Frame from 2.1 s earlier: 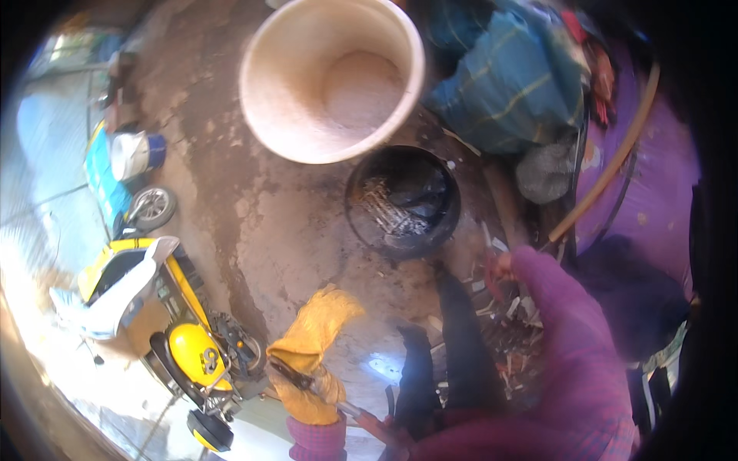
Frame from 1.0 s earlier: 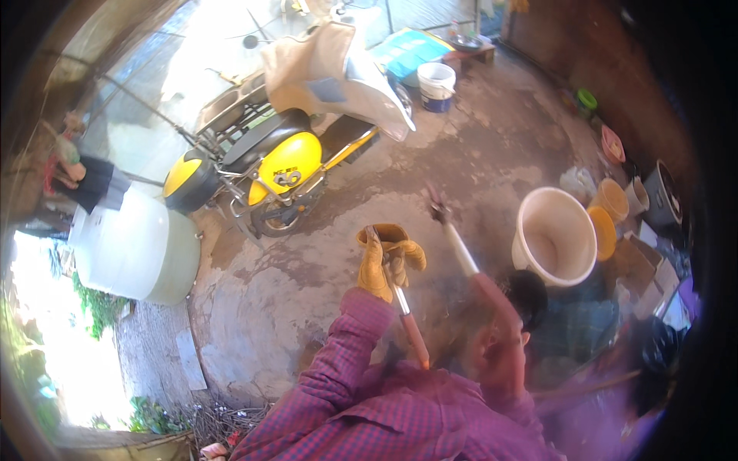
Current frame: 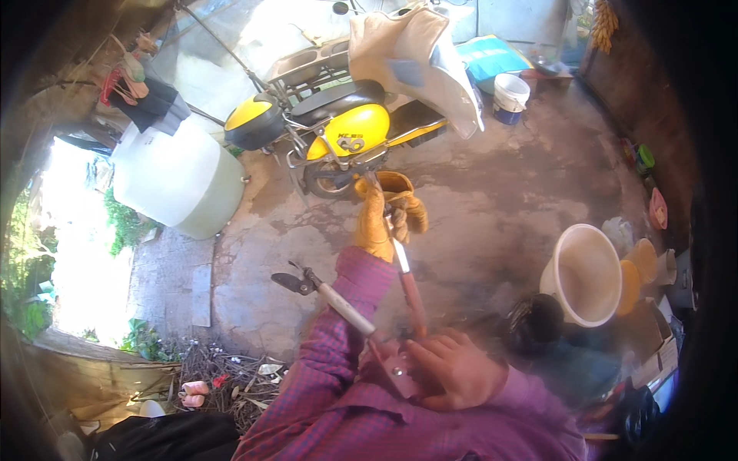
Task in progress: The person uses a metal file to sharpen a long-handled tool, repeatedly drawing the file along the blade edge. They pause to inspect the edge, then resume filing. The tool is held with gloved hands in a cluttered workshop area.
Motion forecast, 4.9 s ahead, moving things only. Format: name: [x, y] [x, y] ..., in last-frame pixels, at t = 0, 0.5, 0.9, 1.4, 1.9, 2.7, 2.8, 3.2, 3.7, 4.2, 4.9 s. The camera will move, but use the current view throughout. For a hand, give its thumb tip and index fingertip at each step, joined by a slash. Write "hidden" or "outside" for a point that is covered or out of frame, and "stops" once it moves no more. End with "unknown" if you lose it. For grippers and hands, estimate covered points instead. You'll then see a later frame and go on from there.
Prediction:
orange-handled long pruner: [404, 265] [420, 265] [428, 259] [425, 243] [417, 240] [429, 244] [432, 246] [446, 246] [436, 238] [440, 228] [450, 241]
dark red-handled long pruner: [370, 331] [392, 321] [488, 292] [491, 300] [505, 294] [498, 294] [494, 295] [488, 279] [508, 279] [512, 271] [506, 272]
loose yellow work glove: [404, 196] [426, 194] [423, 181] [430, 164] [432, 165] [439, 172] [441, 172] [461, 173] [445, 157] [444, 153] [461, 166]
left hand: [367, 185]/[402, 205] [374, 177]/[420, 199] [386, 171]/[431, 169] [396, 155]/[434, 162] [407, 159]/[431, 170] [405, 159]/[441, 184] [401, 157]/[441, 179] [411, 138]/[443, 145] [420, 143]/[450, 163] [416, 140]/[446, 151] [411, 138]/[458, 153]
right hand: [425, 399]/[412, 344] [446, 374]/[440, 335] [491, 376]/[489, 348] [518, 392]/[505, 352] [536, 395]/[528, 354] [525, 385]/[531, 338] [520, 385]/[521, 347] [503, 360]/[505, 315] [538, 388]/[532, 340] [548, 377]/[562, 321] [531, 382]/[520, 312]

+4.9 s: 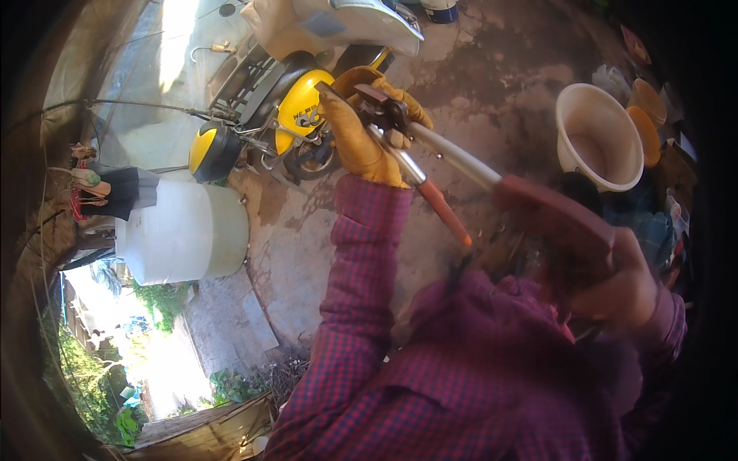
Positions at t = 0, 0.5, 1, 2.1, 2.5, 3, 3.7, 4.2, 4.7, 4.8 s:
orange-handled long pruner: [417, 176] [413, 199] [404, 175] [386, 183] [386, 190] [386, 189] [386, 193] stops
dark red-handled long pruner: [497, 184] [485, 245] [499, 238] [488, 239] [472, 249] [477, 257] [461, 250] [466, 242] [468, 250] [468, 252]
loose yellow work glove: [385, 90] [376, 100] [372, 82] [369, 105] [371, 116] [374, 117] [370, 125] [359, 122] stops
left hand: [310, 96]/[376, 78] [322, 100]/[368, 84] [326, 90]/[380, 75] [346, 123]/[370, 94] [340, 141]/[377, 117] [351, 143]/[384, 121] [312, 128]/[356, 109] [326, 130]/[364, 116] [325, 133]/[368, 121] [325, 130]/[362, 117]
right hand: [576, 311]/[536, 224] [531, 297]/[534, 254] [534, 335]/[515, 266] [567, 396]/[542, 326] [541, 383]/[528, 298] [539, 370]/[534, 304] [521, 336]/[510, 276] [548, 348]/[537, 301] [543, 362]/[536, 308] [547, 357]/[535, 309]

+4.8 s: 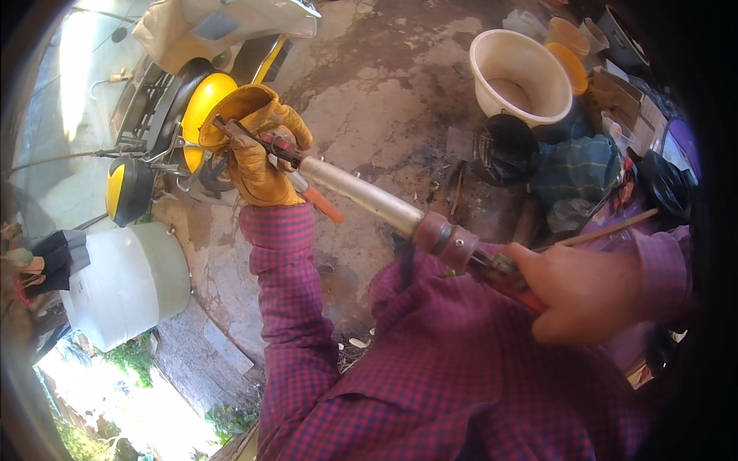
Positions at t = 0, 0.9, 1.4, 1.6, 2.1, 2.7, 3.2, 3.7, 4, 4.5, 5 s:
orange-handled long pruner: [302, 186] [315, 192] [335, 218] [350, 229] [356, 241] [345, 245] [345, 238] [337, 222] [325, 219] [311, 223] [322, 213]
dark red-handled long pruner: [420, 225] [417, 221] [466, 227] [474, 229] [471, 246] [458, 244] [447, 249] [421, 243] [414, 238] [430, 231] [410, 229]
loose yellow work glove: [263, 108] [273, 111] [308, 126] [331, 138] [342, 153] [337, 157] [329, 148] [304, 138] [284, 134] [293, 136] [286, 126]
left hand: [221, 130]/[262, 105] [224, 130]/[276, 107] [280, 152]/[319, 142] [311, 163]/[332, 143] [324, 184]/[343, 170] [315, 185]/[332, 171] [304, 176]/[325, 165] [263, 171]/[297, 165] [251, 166]/[279, 154] [257, 170]/[281, 158] [232, 160]/[267, 154]
right hand: [546, 315]/[513, 266] [543, 311]/[514, 264] [564, 321]/[534, 288] [571, 318]/[535, 299] [569, 334]/[539, 315] [585, 345]/[559, 334] [549, 348]/[531, 321] [512, 312]/[501, 278] [518, 311]/[500, 283] [561, 328]/[539, 287] [519, 298]/[506, 264]

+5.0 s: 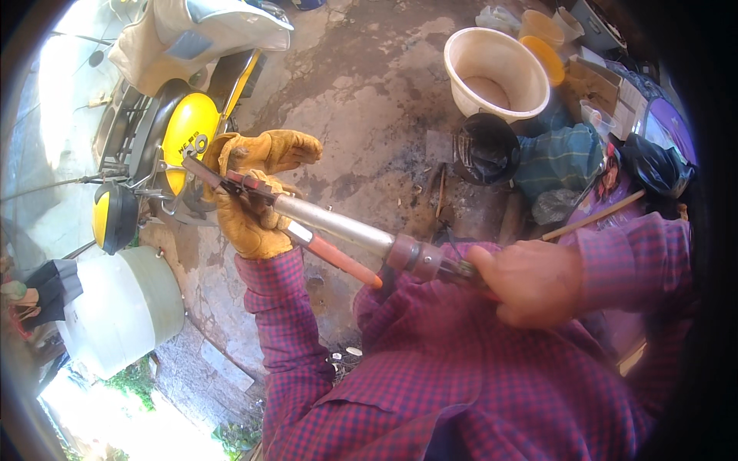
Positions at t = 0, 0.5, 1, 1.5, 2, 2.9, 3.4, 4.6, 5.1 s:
orange-handled long pruner: [303, 235] [271, 244] [280, 247] [295, 239] [270, 246] [273, 237] [276, 242] [287, 234] [276, 245]
dark red-handled long pruner: [391, 245] [386, 252] [393, 258] [385, 246] [389, 262] [425, 270] [409, 268] [378, 237] [389, 244]
loose yellow work glove: [261, 151] [244, 157] [255, 161] [259, 153] [244, 160] [260, 146] [266, 155] [253, 157] [252, 161]
left hand: [211, 190]/[245, 181] [209, 198]/[230, 179] [218, 198]/[238, 183] [202, 197]/[234, 183] [208, 197]/[224, 175] [221, 184]/[244, 166] [227, 185]/[247, 172] [202, 193]/[232, 179] [214, 193]/[239, 182]
right hand: [505, 304]/[489, 271] [551, 338]/[518, 300] [516, 354]/[509, 303] [494, 308]/[484, 276] [530, 357]/[503, 314] [514, 350]/[520, 329] [492, 354]/[509, 336] [476, 290]/[475, 286] [508, 325]/[521, 300]

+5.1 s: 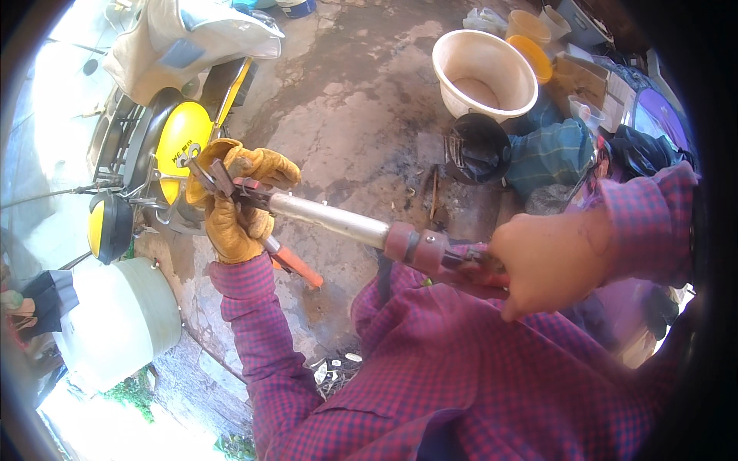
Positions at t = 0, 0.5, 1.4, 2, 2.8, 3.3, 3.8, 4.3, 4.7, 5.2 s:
orange-handled long pruner: [273, 245] [284, 235] [282, 221] [328, 222] [395, 169] [420, 166] [407, 197] [378, 175] [351, 147] [355, 147]
dark red-handled long pruner: [387, 236] [376, 231] [439, 144] [483, 193] [485, 172] stops
loose yellow work glove: [248, 163] [247, 155] [235, 162] [316, 143] [382, 92] [391, 61] [419, 114] stops
left hand: [211, 195]/[236, 183] [198, 189]/[224, 173] [183, 180]/[223, 179] [255, 158]/[270, 155] [318, 102]/[343, 107] [350, 82]/[359, 86] [315, 125]/[321, 124] [320, 148]/[342, 134] [369, 147]/[367, 138] [370, 147]/[370, 134]
right hand: [511, 310]/[521, 286] [483, 278]/[483, 276] [455, 209]/[458, 212] [480, 211]/[486, 214] [469, 182]/[452, 178] [480, 220]/[414, 201] [487, 251]/[426, 244] [441, 212]/[426, 227] [435, 201]/[404, 201] [450, 207]/[403, 211]

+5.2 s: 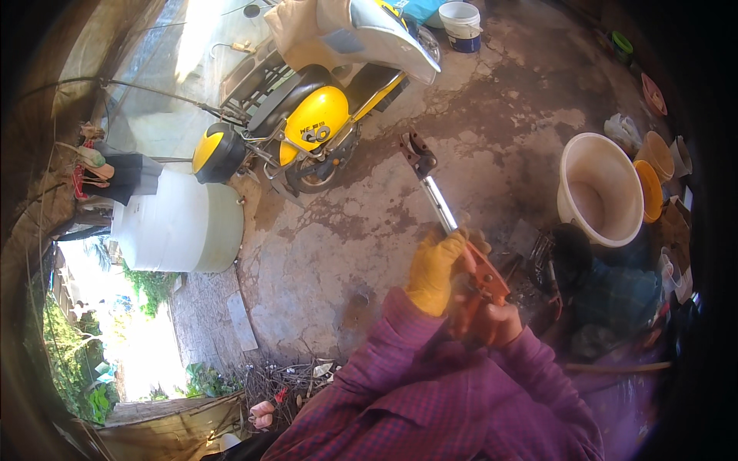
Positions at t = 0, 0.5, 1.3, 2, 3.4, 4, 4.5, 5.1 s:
orange-handled long pruner: [449, 224] [448, 221] [474, 219] [489, 215] [500, 205] [525, 220] [487, 255] [473, 272]
left hand: [458, 233]/[466, 218] [459, 230]/[466, 218] [483, 305]/[483, 290] [493, 298]/[492, 279] [506, 295]/[506, 264] [485, 293]/[486, 264] [454, 178]/[478, 178] [433, 202]/[480, 226]
right hand: [492, 312]/[459, 291] [479, 313]/[465, 283] [521, 268]/[500, 263] [530, 262]/[508, 270] [523, 260]/[516, 249] [528, 298]/[527, 267] [498, 329]/[506, 296] [487, 343]/[497, 301]

